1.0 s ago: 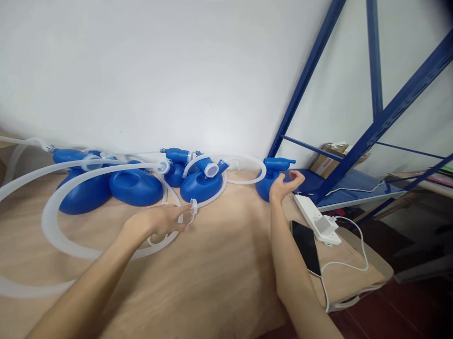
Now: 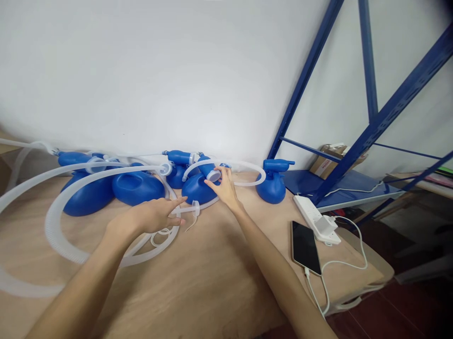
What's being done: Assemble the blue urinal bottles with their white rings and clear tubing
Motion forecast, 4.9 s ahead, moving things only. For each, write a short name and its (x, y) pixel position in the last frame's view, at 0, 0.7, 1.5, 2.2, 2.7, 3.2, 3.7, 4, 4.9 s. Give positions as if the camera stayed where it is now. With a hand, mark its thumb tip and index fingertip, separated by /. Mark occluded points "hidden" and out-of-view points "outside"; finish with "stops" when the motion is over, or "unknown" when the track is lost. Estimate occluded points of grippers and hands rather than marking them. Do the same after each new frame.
blue urinal bottle: (198, 190) (212, 198) (210, 191) (206, 187) stops
blue receiver cup: (207, 169) (215, 178) (239, 171) (244, 184) (246, 185) (246, 189) (241, 187) (254, 204) (202, 191)
clear corrugated tube with cap: (262, 173) (262, 173) (231, 176) (206, 178) (208, 187) (206, 197) (198, 190) (157, 165) hidden
translucent round lid: (214, 176) (224, 184) (257, 178) (279, 179) (281, 178) (282, 180) (282, 179) (322, 201) (243, 183)
left hand: (185, 218)/(186, 197) (208, 209)/(206, 190) (210, 183)/(206, 158) (202, 181)/(209, 178) (202, 183)/(208, 185) (206, 189)/(208, 193) (219, 193)/(213, 192) (209, 186)/(191, 196) (217, 215)/(210, 171)
right hand: (206, 180)/(212, 168) (216, 189)/(211, 171) (249, 186)/(253, 171) (261, 181)/(259, 162) (259, 177)/(259, 165) (263, 179)/(259, 168) (243, 189)/(264, 167) (250, 200)/(280, 180) (211, 192)/(233, 177)

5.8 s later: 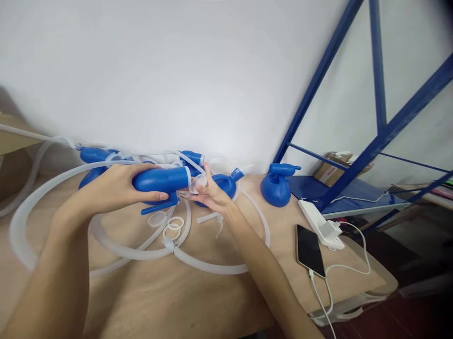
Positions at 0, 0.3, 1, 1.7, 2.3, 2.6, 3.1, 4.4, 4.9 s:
blue receiver cup: (160, 180) (157, 181) (157, 177) (160, 199) (160, 199) (156, 202) (143, 181) (219, 163) (221, 164)
translucent round lid: (199, 183) (182, 184) (185, 184) hidden hidden hidden hidden (180, 207) (180, 207)
white plastic ring: (188, 176) (182, 179) (177, 175) (185, 197) (184, 198) (181, 200) (174, 222) stops
left hand: (166, 192)/(165, 171) (162, 188)/(157, 181) (163, 186)/(151, 175) (162, 210)/(161, 192) (160, 207)/(161, 193) (155, 216)/(163, 196) (150, 187)/(135, 174) (225, 168)/(217, 160) (225, 171)/(220, 171)
right hand: (192, 185)/(200, 160) (172, 188)/(177, 185) (170, 206)/(186, 178) (179, 200)/(190, 203) (178, 204)/(184, 191) (177, 210)/(178, 197) (174, 220)/(170, 217) (230, 176)/(229, 174) (232, 176)/(231, 174)

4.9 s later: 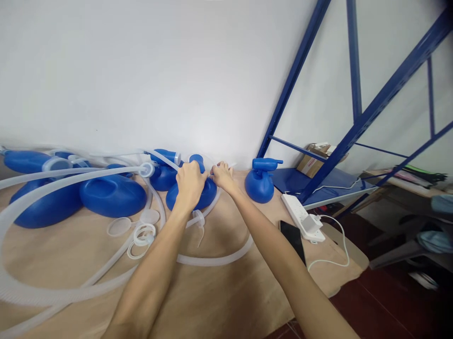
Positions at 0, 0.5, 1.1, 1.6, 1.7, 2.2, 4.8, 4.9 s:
blue urinal bottle: (200, 194) (194, 192) (191, 195) (193, 194) (193, 194) (194, 194) (189, 195) (189, 195)
blue receiver cup: (197, 163) (191, 167) stops
clear corrugated tube with cap: (211, 206) (211, 206) (211, 206) (215, 201) (218, 200) (223, 198) (334, 160) (318, 156)
left hand: (202, 171)/(197, 171) (188, 160)/(183, 162) (184, 188)/(184, 178) (188, 187)/(184, 179) stops
right hand: (212, 175)/(211, 173) (212, 174)/(211, 173) (213, 181)/(212, 169) (224, 177)/(217, 168) (225, 177)/(217, 167) (227, 176)/(216, 169) (347, 188)/(365, 170) (294, 207)/(292, 190)

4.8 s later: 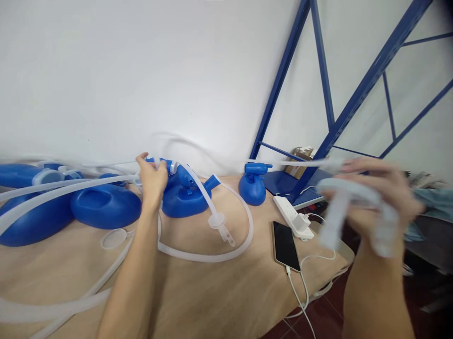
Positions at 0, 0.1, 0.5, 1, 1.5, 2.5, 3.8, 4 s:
blue urinal bottle: (186, 201) (186, 201) (196, 198) (193, 196) (194, 196) (189, 201) stops
blue receiver cup: (183, 175) (183, 175) (183, 175) (183, 175) (186, 169) (200, 179) stops
clear corrugated tube with cap: (311, 164) (298, 162) (270, 193) (275, 217) stops
right hand: (323, 187)/(334, 172) (282, 206)/(279, 191) (225, 236)/(215, 200) (216, 179)/(215, 181) (210, 178)/(219, 184) (212, 177)/(219, 184) (206, 176)/(207, 176) (207, 175)/(209, 174)

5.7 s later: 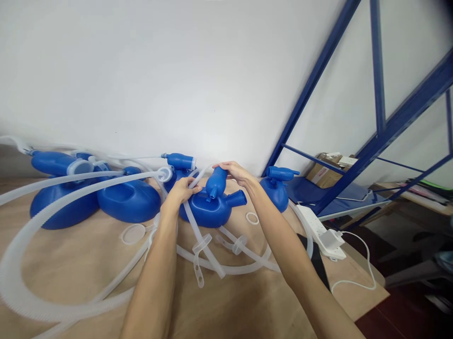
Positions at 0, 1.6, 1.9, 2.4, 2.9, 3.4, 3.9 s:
blue urinal bottle: (209, 208) (213, 192) stops
blue receiver cup: (217, 182) (220, 170) stops
clear corrugated tube with cap: (250, 268) (261, 264) (262, 266) (286, 279) (319, 289) (290, 256) (280, 253)
clear corrugated tube with cap: (308, 235) (308, 235) (297, 252) (314, 242) (306, 232) (340, 216) (309, 233)
left hand: (201, 188)/(199, 185) (198, 175)/(198, 165) (203, 171)/(198, 164) (238, 143)/(228, 132) (265, 125)/(249, 115) (253, 135)/(244, 127) (259, 195)/(254, 195)
right hand: (217, 164)/(211, 168) (273, 226)/(277, 218) (288, 229)/(299, 220) (282, 215)/(283, 216) (267, 210)/(269, 214) (315, 195)/(313, 197) (294, 198)/(296, 190)

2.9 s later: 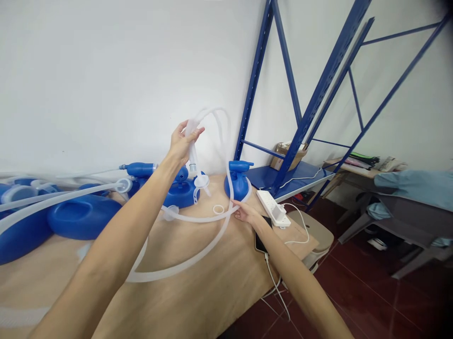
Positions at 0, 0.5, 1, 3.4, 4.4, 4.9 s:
clear corrugated tube with cap: (214, 242) (232, 231) (236, 234) stops
clear corrugated tube with cap: (234, 209) (264, 192) (257, 210) (245, 222) stops
left hand: (201, 129)/(190, 121) (201, 137)/(194, 131) (221, 188)/(218, 189) (77, 248)/(80, 239) (69, 244)/(72, 233) unknown
right hand: (230, 200)/(232, 203) (264, 180)/(263, 181) (250, 185)/(252, 178) (105, 277)/(115, 252) (78, 255)/(75, 246) (170, 201)/(167, 186)

